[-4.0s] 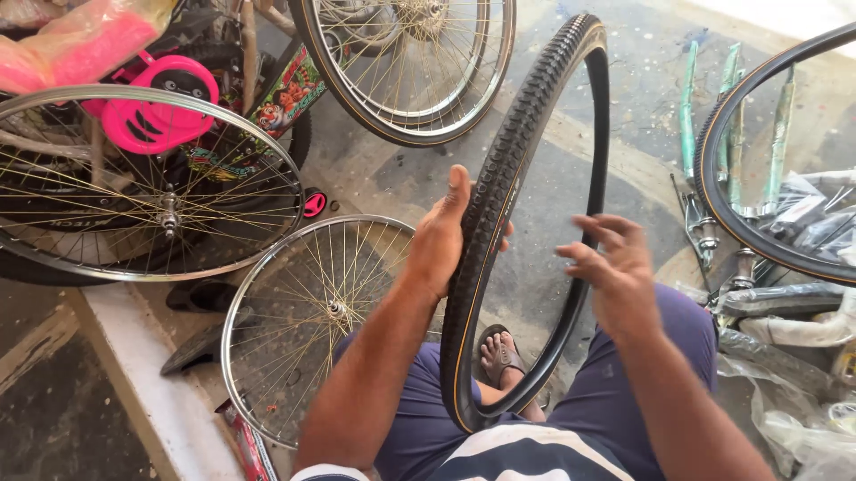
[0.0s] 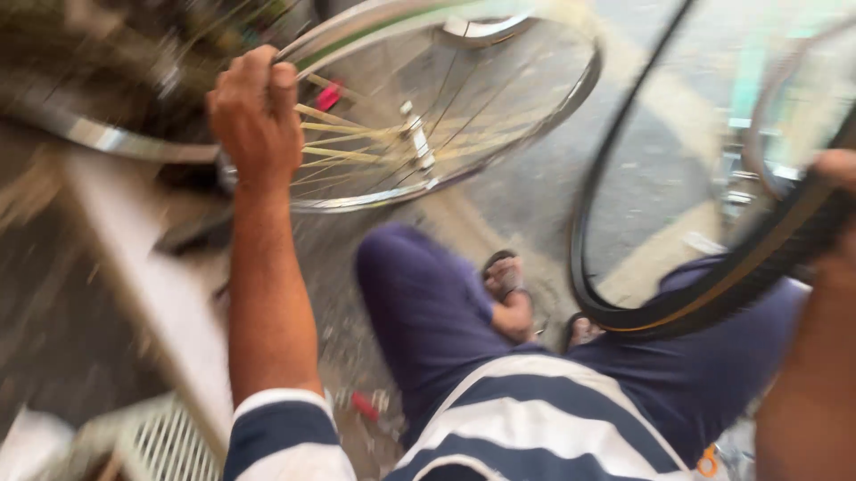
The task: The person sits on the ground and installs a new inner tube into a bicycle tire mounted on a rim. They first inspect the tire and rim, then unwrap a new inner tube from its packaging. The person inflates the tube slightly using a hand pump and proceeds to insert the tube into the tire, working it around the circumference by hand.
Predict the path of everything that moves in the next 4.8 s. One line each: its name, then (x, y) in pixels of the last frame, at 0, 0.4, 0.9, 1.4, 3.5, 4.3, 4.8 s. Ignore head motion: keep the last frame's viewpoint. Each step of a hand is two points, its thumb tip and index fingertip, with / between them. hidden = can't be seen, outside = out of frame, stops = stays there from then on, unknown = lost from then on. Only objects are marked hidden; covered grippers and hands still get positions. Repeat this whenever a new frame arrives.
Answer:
black bicycle tire with orange stripe: (722, 160) (778, 154) (764, 123) (805, 188) (716, 215) (712, 136) (716, 134)
silver spoked wheel with green rim tape: (415, 120) (452, 149) (480, 165) (584, 153) (643, 159) (699, 153) (680, 171)
left hand: (280, 77)/(277, 76) outside (458, 95)/(429, 36) (565, 174)/(549, 61) (741, 194)/(724, 112) (529, 250)/(569, 147) (551, 164)/(534, 93)
right hand: (818, 192)/(826, 176) (772, 189)/(794, 139) (712, 179)/(739, 128) (812, 230)/(836, 185) (753, 267)/(750, 265) outside (797, 86)/(832, 51)

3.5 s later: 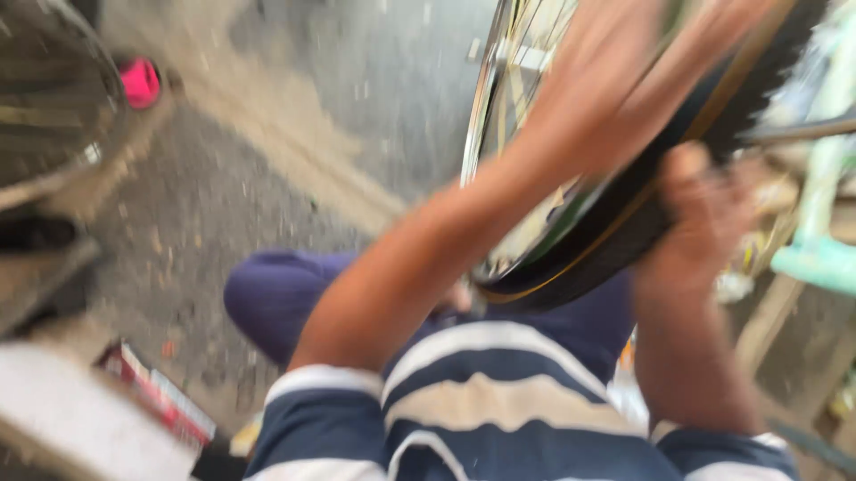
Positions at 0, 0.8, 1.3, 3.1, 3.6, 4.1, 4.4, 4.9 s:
black bicycle tire with orange stripe: (662, 154) (611, 50) (616, 38) (422, 28) outside (542, 70) (500, 80) (478, 76)
silver spoked wheel with green rim tape: (555, 94) (570, 82) (550, 101) (419, 79) (548, 12) (520, 51) (490, 66) (462, 72)
left hand: (692, 111)/outside (435, 247)/(453, 87) (431, 125)/(374, 15) unknown
right hand: (702, 171)/(699, 169) outside outside (665, 2)/outside (763, 56)/(781, 59) (633, 132)/(635, 140) (602, 142)/(634, 131) (565, 203)/(577, 195)

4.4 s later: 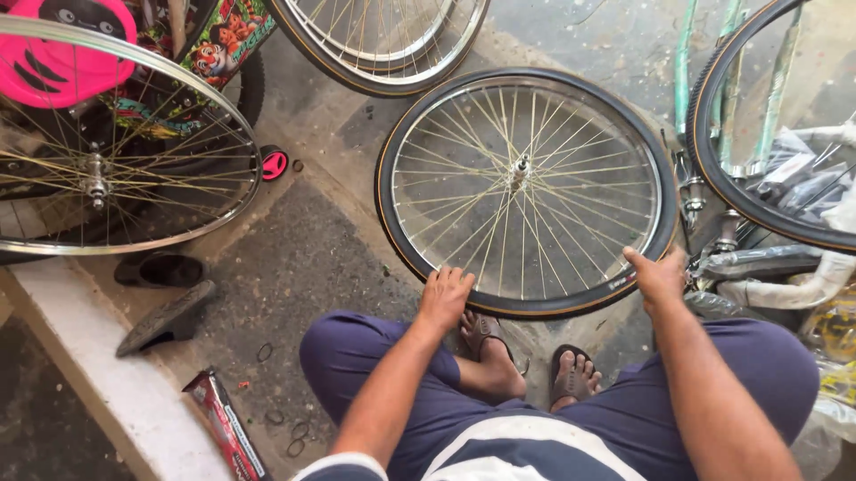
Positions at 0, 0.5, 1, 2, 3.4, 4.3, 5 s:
black bicycle tire with orange stripe: (526, 191) (504, 187) stops
silver spoked wheel with green rim tape: (522, 179) (495, 179) stops
black rubber inner tube: (716, 306) (716, 306) (716, 306) (795, 290) (450, 295) (442, 301) (405, 292)
clear plastic tube wrapper: (716, 306) (716, 306) (716, 306) (815, 277) (450, 287) (440, 292) (400, 285)
left hand: (464, 291)/(466, 283) (479, 383)/(446, 382) (466, 399)/(452, 393) (499, 356)/(495, 342) (441, 295)/(451, 270) (440, 290)/(443, 285) (388, 282)/(394, 281)
right hand: (626, 248)/(659, 240) (570, 298)/(580, 292) (593, 305)/(602, 296) outside (444, 317)/(455, 268) (446, 302)/(454, 295) (417, 324)/(421, 277)

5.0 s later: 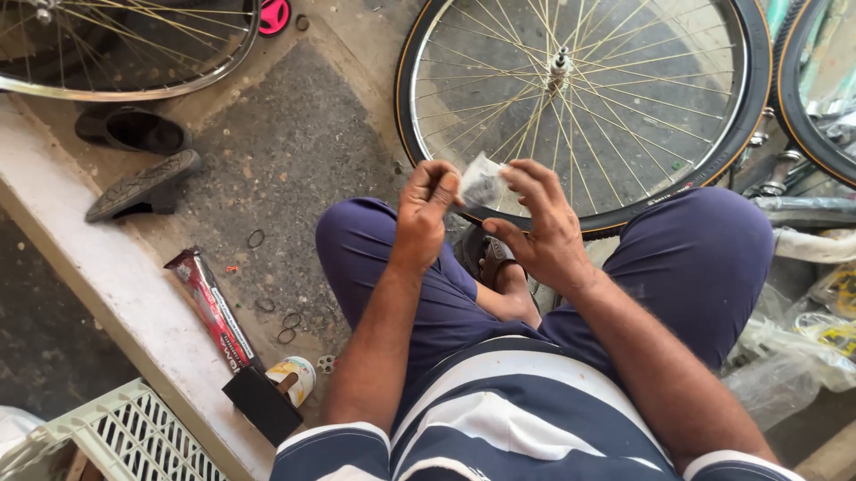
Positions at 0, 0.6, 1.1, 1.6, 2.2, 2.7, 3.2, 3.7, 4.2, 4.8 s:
black rubber inner tube: (481, 191) (487, 215) (496, 223) (465, 212) (493, 209) (502, 217) (532, 214) (553, 193) (515, 196) (642, 213)
clear plastic tube wrapper: (481, 182) (484, 207) (492, 217) (463, 211) (493, 214) (503, 220) (506, 215) (541, 175) (535, 190) (385, 166)
left hand: (452, 177)/(457, 177) (484, 185)/(479, 189) (476, 188)/(479, 190) (456, 183)/(450, 189) (457, 196)/(450, 193) (479, 209)/(486, 217) (500, 205)/(497, 215) (459, 166)/(467, 165) (418, 168)/(438, 150) (282, 155)/(291, 150)
right hand: (485, 229)/(501, 176) (489, 233)/(495, 228) (508, 219)/(518, 225) (546, 192)/(547, 206) (537, 208)/(535, 213) (519, 221)/(529, 206) (533, 238)/(529, 194) (592, 195)/(601, 176) (627, 215)/(598, 196) (746, 226)/(736, 208)

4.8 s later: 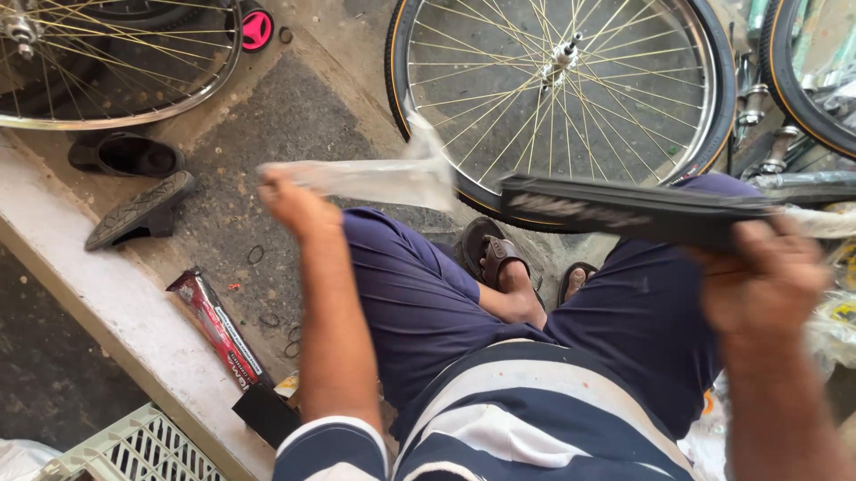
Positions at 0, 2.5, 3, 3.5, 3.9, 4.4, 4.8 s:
black rubber inner tube: (635, 214) (504, 231) (368, 255) (597, 212) (561, 223) (558, 200) (510, 132)
clear plastic tube wrapper: (374, 178) (569, 239) (787, 115) hidden hidden hidden hidden
left hand: (273, 171)/(283, 166) (516, 277)/(521, 242) (412, 268)/(400, 237) (578, 232)/(556, 205) (552, 274)/(536, 259) (556, 187)/(552, 187) (571, 251)/(546, 231)
right hand: (741, 224)/(730, 206) (617, 240)/(630, 176) (741, 162)/(797, 137) (596, 246)/(617, 190) (565, 247)/(558, 231) (592, 185)/(590, 179) (576, 185)/(577, 183)

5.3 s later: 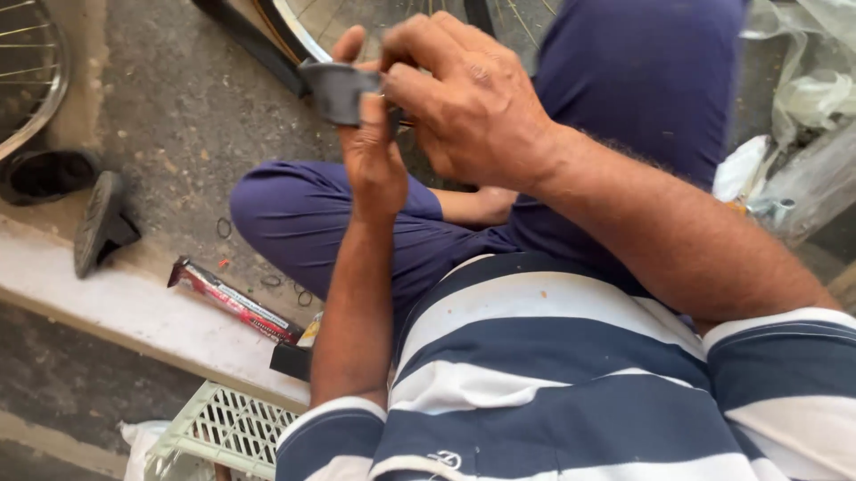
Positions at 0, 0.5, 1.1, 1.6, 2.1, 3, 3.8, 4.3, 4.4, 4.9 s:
black rubber inner tube: (328, 83) (327, 43) (319, 85) (279, 124) (247, 115) (256, 117) (272, 121) (266, 123) (254, 127) (237, 124)
small silver wrench: hidden (610, 184) (546, 190) (412, 202) (367, 213) (354, 226) (345, 225) (357, 240) (368, 228) hidden
left hand: (371, 92)/(349, 37) (398, 175)/(360, 113) (363, 161)/(407, 164) (349, 188)/(394, 178) (363, 189)/(382, 158) (360, 176)/(374, 157) (364, 179)/(377, 180) (381, 184)/(400, 172) (366, 187)/(391, 169) (331, 188)/(370, 172)
right hand: (409, 103)/(395, 87) (679, 127)/(699, 112) (622, 165)/(632, 163) (470, 190)/(472, 158) (387, 192)/(395, 185) (427, 184)/(402, 173) (391, 194)/(423, 184) (418, 200)/(440, 184) (443, 179)/(468, 169) (727, 94)/(723, 95)

